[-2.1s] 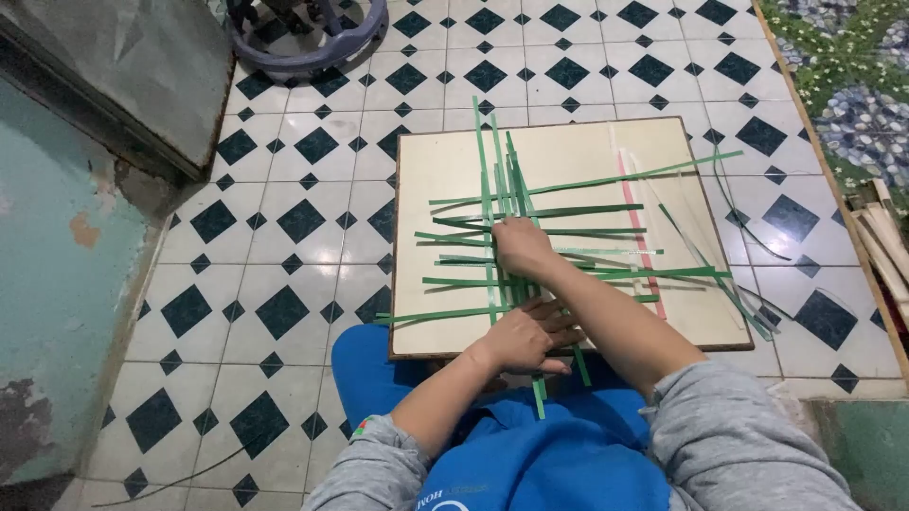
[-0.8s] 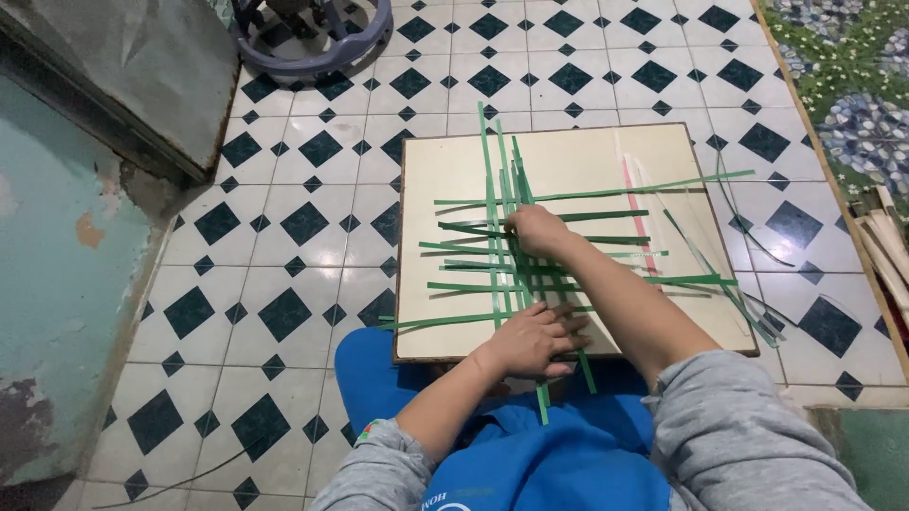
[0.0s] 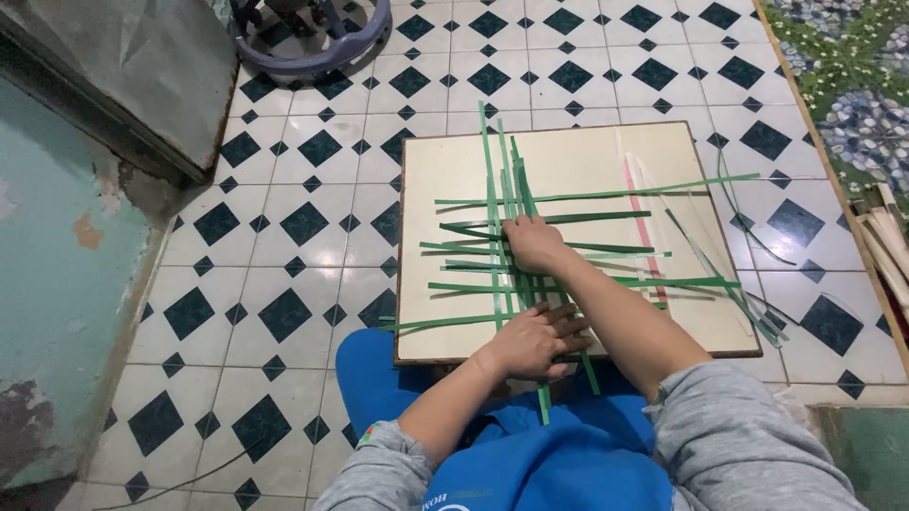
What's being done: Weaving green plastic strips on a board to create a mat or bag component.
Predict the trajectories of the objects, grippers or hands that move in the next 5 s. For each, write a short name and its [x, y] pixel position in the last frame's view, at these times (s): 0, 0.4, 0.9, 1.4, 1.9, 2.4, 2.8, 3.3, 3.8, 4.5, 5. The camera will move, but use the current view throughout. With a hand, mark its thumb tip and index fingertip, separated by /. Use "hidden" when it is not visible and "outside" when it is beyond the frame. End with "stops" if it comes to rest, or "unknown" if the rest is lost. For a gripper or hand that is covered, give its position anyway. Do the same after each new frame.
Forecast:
left hand: [569, 370]/[592, 341] [568, 366]/[594, 340] [569, 366]/[594, 341] [572, 364]/[590, 341] [570, 363]/[594, 339] [569, 362]/[594, 339] [567, 364]/[594, 338] [564, 363]/[593, 340] [583, 333]/[591, 304] [563, 261]/[546, 232] [563, 256]/[549, 222]
right hand: [523, 246]/[509, 231] [521, 227]/[504, 215] [522, 230]/[504, 217] [526, 235]/[505, 223] [546, 201]/[533, 192] [552, 208]/[538, 209] [547, 207]/[538, 206] [490, 216]/[481, 212] [571, 190]/[559, 183] [511, 168]/[518, 149] [515, 160]/[518, 158]

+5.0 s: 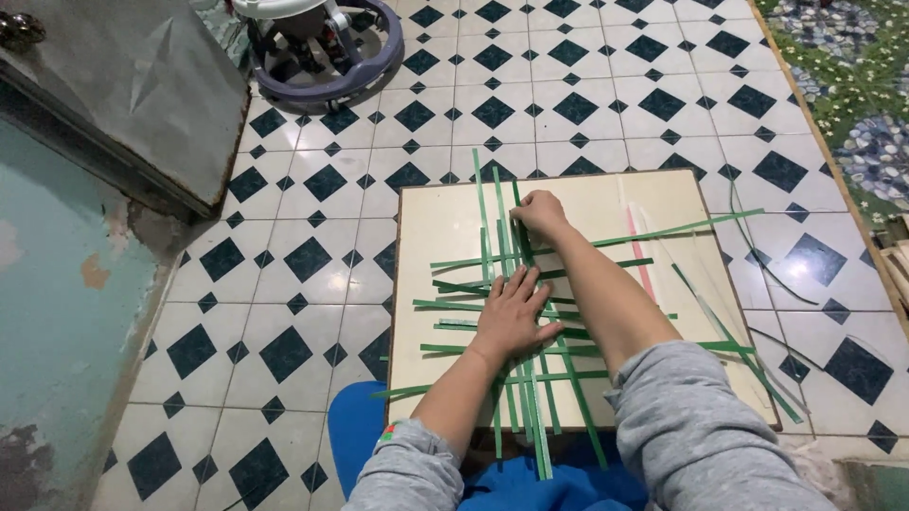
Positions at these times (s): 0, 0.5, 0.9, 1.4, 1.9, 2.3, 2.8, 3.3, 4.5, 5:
long green plastic strip: [598, 243] [598, 243] [604, 252] [606, 246] [599, 250] [598, 249] [600, 235] [594, 217] [606, 240] [605, 232]
right hand: [516, 216]/[519, 214] [530, 210]/[536, 205] [617, 255]/[602, 251] [599, 253]/[588, 247] [561, 251]/[559, 250] [559, 251]/[556, 250] [563, 237]/[558, 233] [567, 209]/[563, 199] [571, 221]/[566, 216] [572, 216]/[564, 214]

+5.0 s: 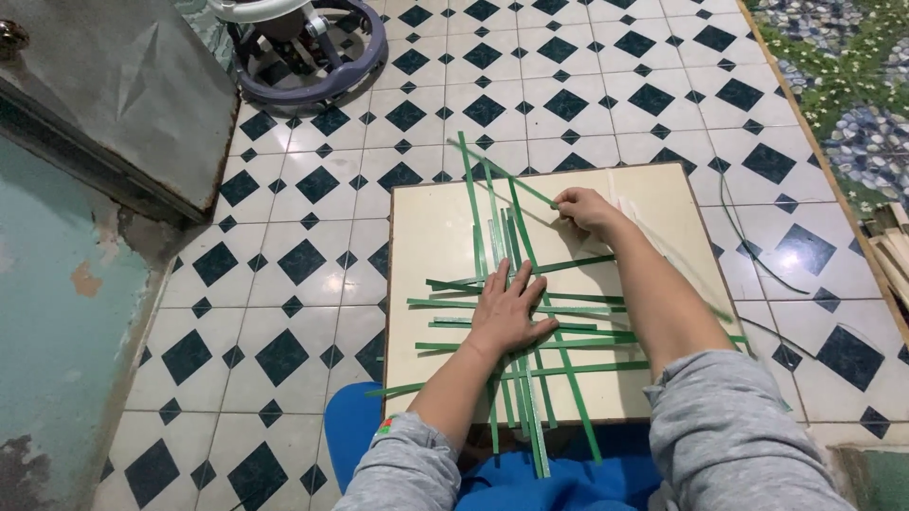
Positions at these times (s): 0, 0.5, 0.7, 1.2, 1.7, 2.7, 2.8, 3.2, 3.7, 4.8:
long green plastic strip: [592, 226] [575, 176] [571, 187] [566, 215] [573, 248] [563, 246] [563, 245] [568, 246] [570, 259] [561, 263]
left hand: [559, 322]/[545, 280] [563, 322]/[549, 284] [562, 322]/[550, 283] [564, 321]/[551, 280] [560, 322]/[542, 289] [556, 320]/[542, 287] [557, 321]/[543, 288] [558, 321]/[548, 283] [559, 320]/[546, 286] [521, 272]/[516, 275]
right hand: [560, 211]/[552, 209] [555, 168]/[547, 165] [535, 180]/[525, 180] [538, 223]/[533, 225] [522, 233]/[532, 225] [516, 209]/[515, 211] [515, 210]/[515, 212] [511, 227]/[507, 227] [515, 237]/[517, 238] [502, 244]/[500, 232]

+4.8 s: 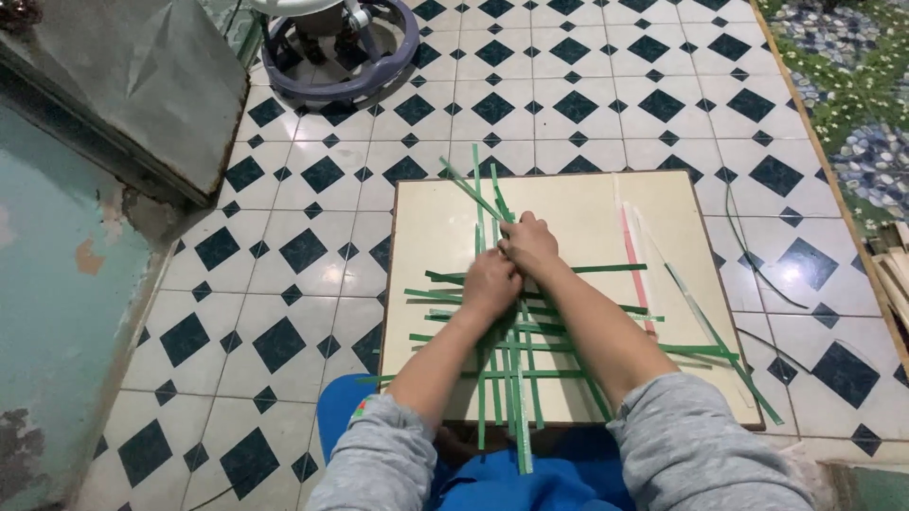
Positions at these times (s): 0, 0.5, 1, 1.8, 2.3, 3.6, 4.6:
green plastic strip: [552, 312] [550, 301] [552, 302] [551, 293] [550, 294] [542, 300] [544, 300]
left hand: [520, 271]/[515, 273] [495, 233]/[491, 220] [494, 234]/[493, 218] [466, 198]/[442, 195] [482, 234]/[466, 201] [459, 239]/[454, 218] [471, 241]/[462, 239]

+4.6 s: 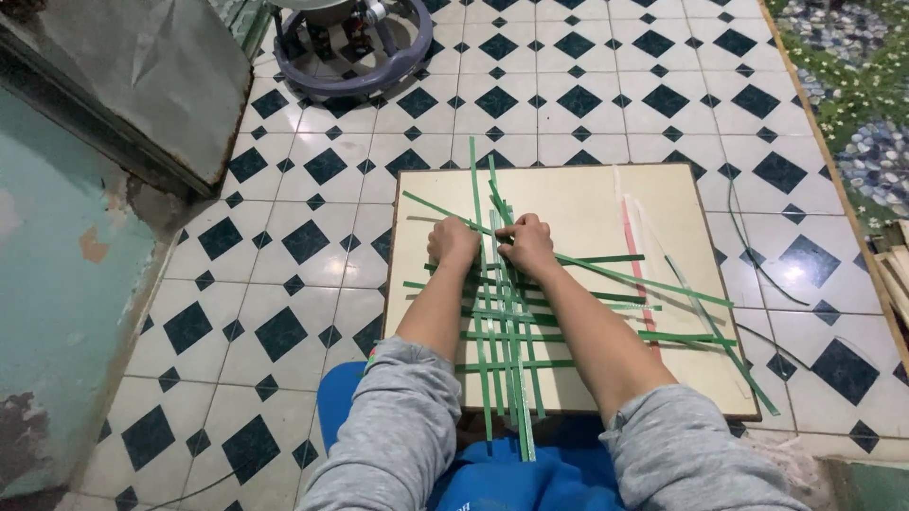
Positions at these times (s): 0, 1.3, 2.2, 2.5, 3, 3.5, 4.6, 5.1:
long green plastic strip: [564, 257] [570, 255] [583, 277] stops
green plastic strip: [547, 298] [553, 294] [582, 327] [575, 323] [570, 327] [559, 338] [551, 338] [551, 338]
short green plastic strip: [479, 335] [473, 328] [481, 333] [484, 328] [490, 331] [489, 345] [488, 353] [488, 353]
left hand: [473, 237]/[464, 235] [484, 239]/[482, 221] [483, 348]/[482, 323] [481, 346]/[491, 320] [483, 346]/[491, 319] [488, 361]/[486, 322] [530, 357]/[522, 329] [581, 411]/[569, 352]
right hand: [501, 248]/[498, 236] [508, 246]/[503, 236] [576, 341]/[576, 313] [572, 336]/[571, 314] [567, 340]/[569, 324] [560, 342]/[561, 334] [560, 317]/[560, 299] [575, 268]/[555, 257]

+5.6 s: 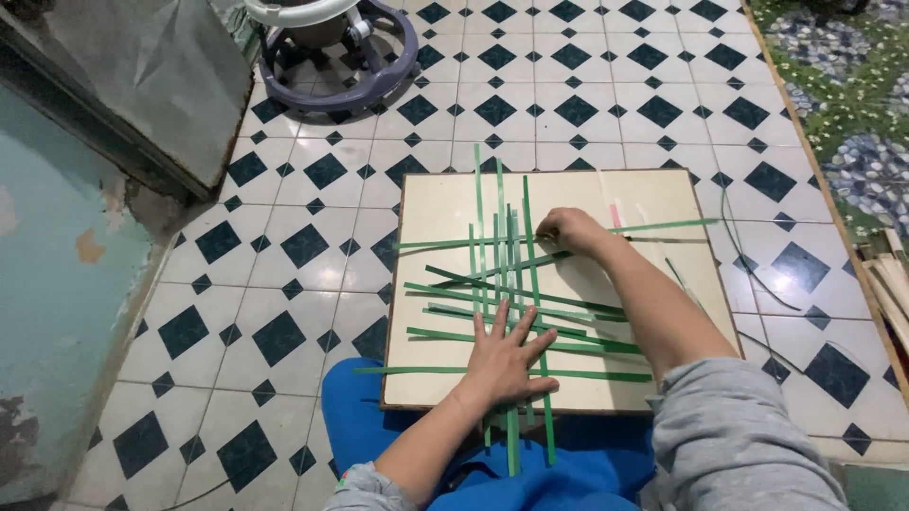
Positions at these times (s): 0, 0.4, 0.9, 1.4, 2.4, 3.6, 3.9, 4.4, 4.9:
right hand: [551, 241]/[536, 234] [565, 249]/[536, 248] [537, 263]/[528, 259] [547, 265]/[546, 264] [497, 283]/[491, 269] [458, 292]/[456, 286] [474, 282]/[465, 274] [553, 320]/[549, 298] [555, 302]/[550, 284]

